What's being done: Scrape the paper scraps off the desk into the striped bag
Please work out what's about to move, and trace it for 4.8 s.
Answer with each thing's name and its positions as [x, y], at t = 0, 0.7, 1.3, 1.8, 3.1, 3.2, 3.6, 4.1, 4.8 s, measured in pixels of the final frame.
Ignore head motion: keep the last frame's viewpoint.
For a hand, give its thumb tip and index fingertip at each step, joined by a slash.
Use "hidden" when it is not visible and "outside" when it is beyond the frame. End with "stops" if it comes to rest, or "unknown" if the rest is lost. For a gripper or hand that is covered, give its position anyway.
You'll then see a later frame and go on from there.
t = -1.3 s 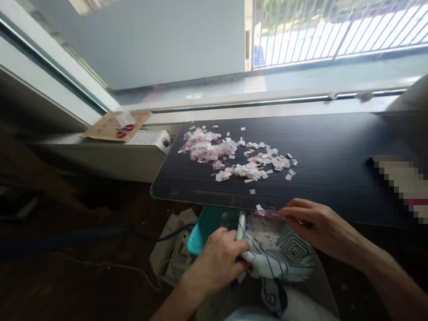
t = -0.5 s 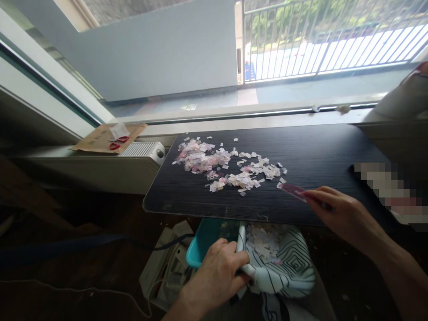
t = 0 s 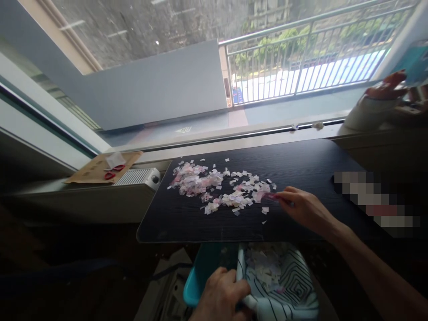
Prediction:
pink translucent plastic scraper: [270, 195] [273, 208] [280, 205] [279, 210] [263, 233] [263, 241] [244, 219] [271, 202] [272, 209]
striped bag: [278, 281] [274, 281] [275, 280] [274, 277] [271, 280] [270, 280] [269, 281] [267, 278] [272, 280]
left hand: [244, 312]/[243, 305] [246, 300]/[244, 299] [248, 295]/[245, 296] [249, 292]/[244, 291] [247, 297]/[240, 294] [247, 296]/[239, 294] [246, 299]/[238, 296] [245, 298]/[238, 297] [247, 298]/[242, 299]
right hand: [281, 201]/[274, 200] [284, 217]/[280, 218] [291, 213]/[288, 212] [291, 218]/[286, 215] [280, 238]/[272, 237] [279, 242]/[271, 242] [256, 221]/[251, 222] [282, 211]/[278, 210] [284, 215]/[280, 214]

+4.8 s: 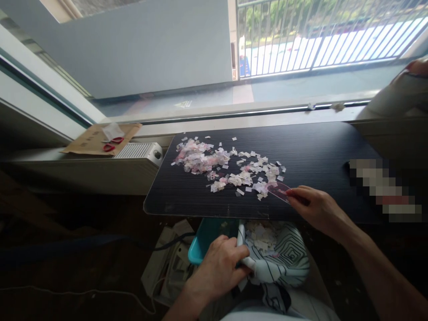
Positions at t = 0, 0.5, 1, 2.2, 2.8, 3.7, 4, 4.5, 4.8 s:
pink translucent plastic scraper: [280, 191] [284, 191] [283, 198] [283, 194] [288, 202] [290, 201] [291, 203] [280, 215] [277, 215]
right hand: [291, 197]/[286, 196] [292, 199]/[288, 198] [294, 203]/[289, 204] [290, 202]/[287, 201] [300, 209]/[297, 210] [301, 208]/[297, 209] [301, 210]/[298, 210] [294, 219]/[289, 222] [292, 219]/[287, 223]

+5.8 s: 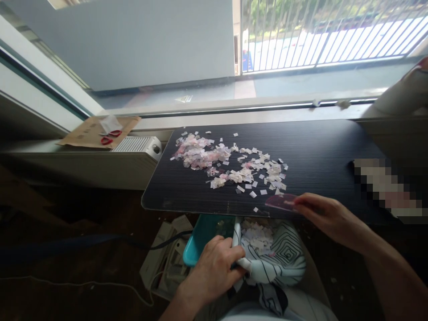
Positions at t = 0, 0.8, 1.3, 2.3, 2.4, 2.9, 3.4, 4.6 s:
pink translucent plastic scraper: [282, 202] [285, 184] [294, 190] [297, 191] [294, 195] [296, 193] [282, 207] [243, 207]
striped bag: [269, 251] [272, 253] [273, 252] [273, 253] [274, 253] [276, 254] [274, 255] [290, 265]
teal plastic bin: [210, 237] [213, 237] [213, 237] [213, 237] [214, 237] [215, 237] [213, 239] [224, 238]
left hand: [244, 265]/[240, 266] [244, 264]/[243, 264] [246, 264]/[244, 265] [246, 265]/[245, 267] [246, 265]/[245, 267] [247, 265]/[245, 267] [247, 269]/[244, 269] [260, 280]/[252, 270]
right hand: [297, 209]/[292, 209] [295, 190]/[289, 189] [305, 197]/[300, 196] [308, 198]/[304, 196] [308, 199]/[303, 198] [308, 201]/[304, 199] [295, 210]/[291, 211] [256, 207]/[251, 210]

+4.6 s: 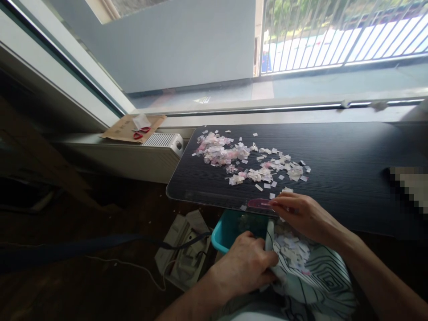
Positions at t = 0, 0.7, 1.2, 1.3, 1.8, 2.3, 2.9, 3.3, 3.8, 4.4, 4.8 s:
pink translucent plastic scraper: [261, 204] [300, 177] [307, 192] [305, 192] [301, 197] [315, 197] [309, 201] [304, 216] [292, 210] [314, 202] [313, 206]
striped bag: [308, 267] [298, 264] [327, 263] [329, 264] [313, 268] [312, 267] [311, 260] [307, 260] [295, 257] [314, 264] [315, 265]
teal plastic bin: [239, 233] [229, 240] [254, 259] [256, 259] [241, 244] [242, 244] [242, 239] [239, 241] [229, 240] [242, 240] [243, 240]
pile of paper scraps: [247, 160] [250, 161] [258, 164] [258, 163] [249, 162] [250, 164] [253, 160] stops
left hand: [275, 278]/[267, 267] [269, 286]/[260, 279] [308, 308]/[300, 302] [313, 311]/[301, 304] [286, 296]/[278, 287] [285, 288]/[279, 283] [282, 285]/[275, 277] [279, 280]/[273, 275] [266, 277]/[264, 277] [284, 281]/[280, 279] [286, 282]/[282, 279]
right hand: [275, 206]/[269, 208] [310, 186]/[306, 181] [322, 200]/[313, 195] [321, 201]/[312, 196] [317, 205]/[310, 201] [329, 201]/[321, 200] [323, 208]/[318, 209] [321, 220]/[317, 226] [309, 214]/[304, 217] [333, 211]/[324, 210] [332, 215]/[323, 214]

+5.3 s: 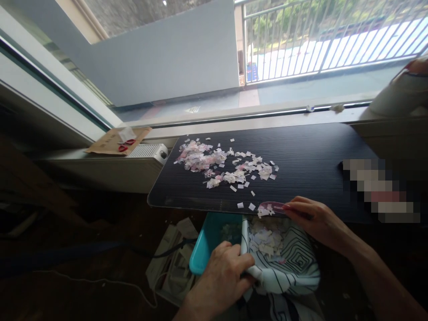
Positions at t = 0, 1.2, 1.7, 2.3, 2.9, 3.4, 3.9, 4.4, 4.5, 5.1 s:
pink translucent plastic scraper: [273, 208] [274, 213] [281, 217] [262, 210] [268, 215] [278, 211] [290, 205] [290, 163] [283, 172] [276, 174]
striped bag: [280, 255] [275, 251] [278, 251] [277, 251] [265, 247] [282, 254] stops
teal plastic bin: [217, 240] [214, 238] [216, 238] [216, 238] [206, 239] [219, 238] stops
left hand: [253, 275]/[250, 274] [250, 268]/[246, 269] [253, 268]/[249, 268] [253, 271]/[248, 268] [243, 268]/[238, 266] [258, 274]/[253, 271] [261, 274]/[255, 271] [253, 272]/[252, 268] stops
right hand: [287, 211]/[282, 213] [290, 219]/[285, 219] [296, 223]/[291, 223] [280, 216]/[272, 214] [284, 220]/[276, 218] [297, 223]/[288, 219] [307, 213]/[300, 210] [301, 168]/[296, 168] [297, 174]/[291, 175] [289, 180]/[283, 180]

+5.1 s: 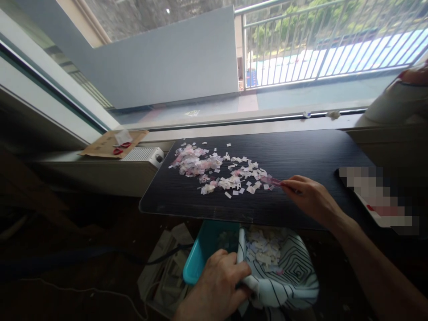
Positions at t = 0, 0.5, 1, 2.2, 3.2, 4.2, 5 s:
pink translucent plastic scraper: [272, 181] [282, 190] [282, 192] [275, 198] [277, 227] [251, 194] [242, 200]
left hand: [248, 286]/[245, 285] [246, 285]/[242, 284] [247, 285]/[243, 285] [248, 286]/[242, 284] [246, 289]/[243, 287] [252, 300]/[245, 292] [254, 301]/[246, 292]
right hand: [284, 188]/[278, 187] [297, 196]/[291, 196] [295, 201]/[289, 201] [284, 203]/[283, 207] [292, 231]/[290, 236] [261, 198]/[257, 198] [253, 203]/[249, 204]

